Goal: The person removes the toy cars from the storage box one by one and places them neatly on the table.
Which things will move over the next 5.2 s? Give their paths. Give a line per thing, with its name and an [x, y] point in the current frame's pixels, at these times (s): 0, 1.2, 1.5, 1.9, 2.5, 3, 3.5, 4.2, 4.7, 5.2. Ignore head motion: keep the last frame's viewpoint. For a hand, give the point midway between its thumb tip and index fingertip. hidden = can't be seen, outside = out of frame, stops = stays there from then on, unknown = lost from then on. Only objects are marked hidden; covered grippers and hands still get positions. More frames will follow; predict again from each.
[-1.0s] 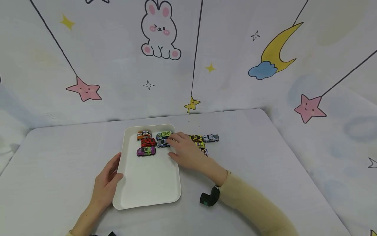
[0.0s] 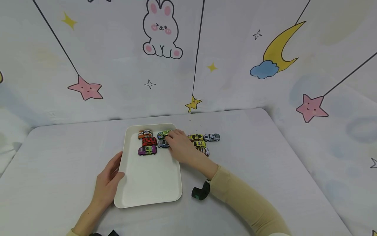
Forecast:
silver toy car: [165, 144] [165, 140] [175, 138] [194, 138] [211, 138] [211, 142] stops
right hand: [168, 143] [169, 141] [179, 138] [198, 138] [216, 138] [216, 141] [215, 143] [215, 143] [215, 142] [196, 145]

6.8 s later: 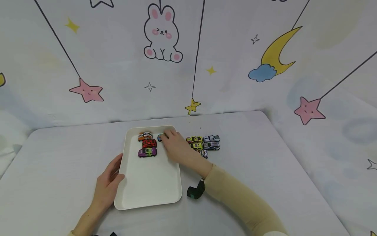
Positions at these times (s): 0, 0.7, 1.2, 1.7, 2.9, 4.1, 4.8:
green and blue toy car: [164, 137] [163, 137] [163, 137] [162, 136] [182, 139] [215, 148] [215, 153]
right hand: [164, 141] [166, 136] [166, 136] [166, 135] [185, 140] [219, 148] [218, 153]

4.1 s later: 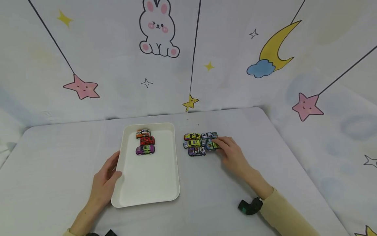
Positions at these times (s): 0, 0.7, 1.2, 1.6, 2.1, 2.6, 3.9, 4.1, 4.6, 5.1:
right hand: [217, 145] [216, 150] [214, 150] [214, 150] [213, 150] [213, 149] [150, 159] [146, 159] [147, 156] [149, 151]

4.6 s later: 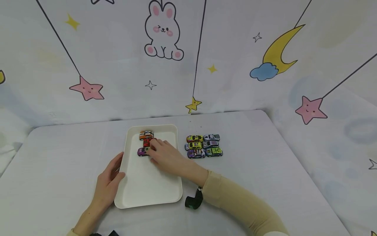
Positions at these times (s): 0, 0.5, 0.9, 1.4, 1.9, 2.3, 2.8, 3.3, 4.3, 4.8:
purple and green toy car: [145, 151] [146, 151] [148, 152] [150, 152] [160, 147] [170, 142] [196, 137] [217, 134] [227, 137] [227, 137]
right hand: [150, 157] [152, 152] [153, 152] [156, 153] [165, 147] [177, 143] [203, 137] [223, 133] [234, 136] [234, 136]

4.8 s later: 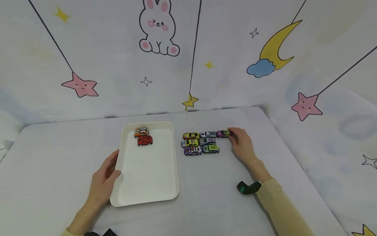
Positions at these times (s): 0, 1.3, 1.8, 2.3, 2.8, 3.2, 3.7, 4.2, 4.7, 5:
red toy car: [145, 140] [145, 140] [145, 140] [145, 140] [145, 141] [145, 142] [150, 142] [158, 138] [171, 138] [188, 138]
right hand: [231, 133] [199, 134] [160, 142] [149, 140] [148, 142] [148, 142] [152, 143] [161, 139] [176, 139] [193, 139]

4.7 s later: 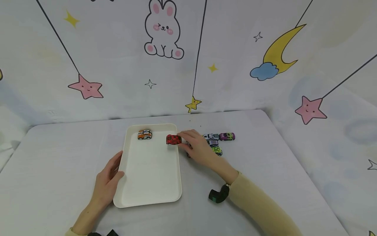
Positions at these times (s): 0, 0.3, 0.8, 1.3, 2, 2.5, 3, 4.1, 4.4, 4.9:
red toy car: [174, 140] [191, 140] [215, 140] [225, 142] stops
right hand: [179, 141] [196, 141] [222, 141] [231, 144] [231, 144] [230, 144] [230, 144] [196, 144] [176, 143] [153, 140]

